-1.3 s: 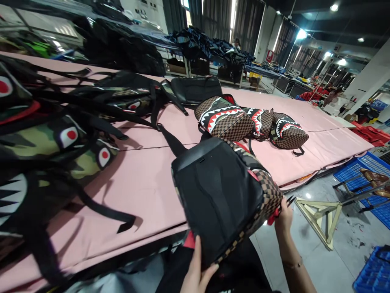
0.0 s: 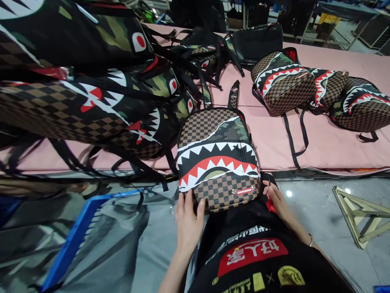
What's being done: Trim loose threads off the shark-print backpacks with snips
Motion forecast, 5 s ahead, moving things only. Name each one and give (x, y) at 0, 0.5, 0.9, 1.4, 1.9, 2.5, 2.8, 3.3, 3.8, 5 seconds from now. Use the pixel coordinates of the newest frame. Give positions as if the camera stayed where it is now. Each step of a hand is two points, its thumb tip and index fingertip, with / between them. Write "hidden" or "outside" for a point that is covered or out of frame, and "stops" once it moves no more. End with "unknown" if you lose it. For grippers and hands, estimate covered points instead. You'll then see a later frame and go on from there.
checkered shark-print backpack: (218, 161) (230, 156) (229, 154) (229, 153) (229, 154) (227, 160) stops
red-handled thread snips: (268, 194) (285, 198) (278, 196) (270, 194) (280, 196) (259, 206) (257, 202) (278, 186) (273, 183) (267, 184)
left hand: (204, 202)/(192, 191) (251, 180)/(254, 177) (269, 182)/(267, 182) (267, 181)/(265, 183) (249, 156)/(247, 158) (247, 186)/(245, 192) (246, 188)/(246, 192) (247, 208)/(248, 212) (254, 222)/(259, 217) (255, 220)/(261, 216)
right hand: (270, 188)/(264, 186) (285, 197)/(280, 192) unknown

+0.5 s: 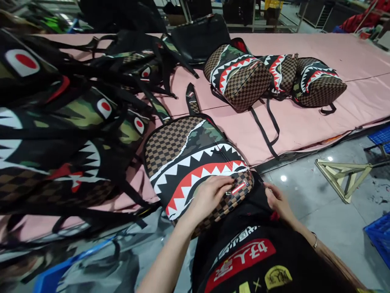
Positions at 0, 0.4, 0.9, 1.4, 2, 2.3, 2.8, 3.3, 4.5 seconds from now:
red-handled thread snips: (267, 190) (261, 191) (252, 191) (261, 191) (243, 209) (240, 205) (257, 182) (253, 180) (247, 183)
left hand: (227, 186)/(231, 182) (248, 181)/(247, 181) (246, 181)/(245, 183) (219, 162)/(219, 165) (226, 193)/(227, 199) (226, 195)/(227, 199) (229, 217)/(232, 219) (241, 226)/(247, 218) (242, 224)/(248, 217)

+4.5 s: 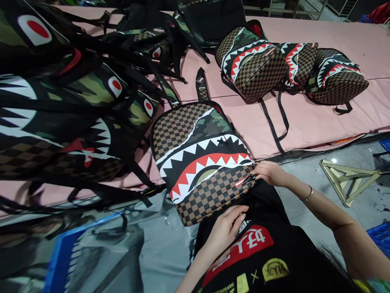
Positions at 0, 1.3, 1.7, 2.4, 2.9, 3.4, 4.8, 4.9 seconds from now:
red-handled thread snips: (251, 177) (260, 165) (259, 164) (260, 165) (255, 169) (249, 175) (255, 159) (253, 155)
left hand: (243, 216)/(249, 209) (244, 214)/(250, 208) (244, 214)/(250, 208) (244, 214)/(251, 208) (244, 214)/(251, 208) (244, 214)/(251, 208) (227, 199)/(231, 193) (221, 187)/(225, 181)
right hand: (254, 179)/(251, 176) (262, 171)/(262, 172) (261, 171)/(261, 172) (262, 170)/(261, 171) (256, 172)/(256, 174) (249, 176)/(250, 176) (253, 160)/(252, 159) (251, 156)/(250, 155)

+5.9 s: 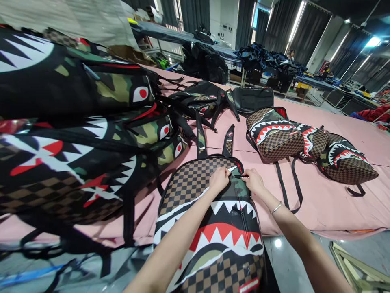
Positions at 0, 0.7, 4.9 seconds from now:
checkered shark-print backpack: (210, 228) (210, 228) (264, 239)
red-handled thread snips: (243, 177) (241, 177) (287, 257)
left hand: (225, 174)/(229, 176) (231, 174)/(231, 176) outside
right hand: (244, 178)/(243, 176) (243, 178)/(241, 177) (297, 269)/(281, 243)

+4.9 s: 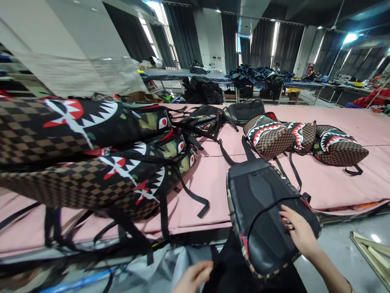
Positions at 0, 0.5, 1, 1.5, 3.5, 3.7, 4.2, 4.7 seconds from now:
checkered shark-print backpack: (268, 216) (261, 216) (253, 220) (257, 220) (257, 214) (260, 217) (258, 210) (257, 209)
red-handled thread snips: (286, 222) (303, 211) (299, 228) (302, 224) (317, 234) (331, 236) (284, 236) (277, 241)
left hand: (214, 269)/(220, 270) (234, 172)/(233, 174) (261, 166)/(258, 163) (193, 190)/(187, 196) (238, 175)/(241, 169) (239, 197)/(246, 189) (252, 245)/(251, 240) (257, 240)/(259, 244)
right hand: (295, 230)/(280, 213) (308, 219)/(306, 212) (301, 238)/(300, 224) (307, 235)/(306, 225) (310, 229)/(304, 228) (320, 226)/(312, 224) (283, 241)/(282, 230) (280, 246)/(275, 239)

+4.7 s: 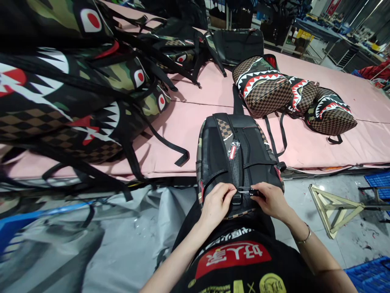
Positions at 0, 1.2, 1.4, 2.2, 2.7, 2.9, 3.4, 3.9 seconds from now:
red-handled thread snips: (252, 192) (243, 191) (243, 192) (249, 184) (242, 191) (241, 190) (238, 192) (251, 176)
left hand: (234, 191)/(235, 194) (229, 189)/(230, 195) (224, 188)/(224, 195) (221, 200)/(224, 191) (221, 197)/(226, 191) (221, 198)/(225, 191) (222, 200)/(225, 190) (226, 156)/(229, 158)
right hand: (254, 196)/(251, 191) (243, 195)/(244, 194) (244, 195)/(245, 195) (246, 186)/(243, 180) (247, 192)/(239, 188) (247, 191)/(238, 189) (240, 193)/(233, 192) (247, 179)/(245, 175)

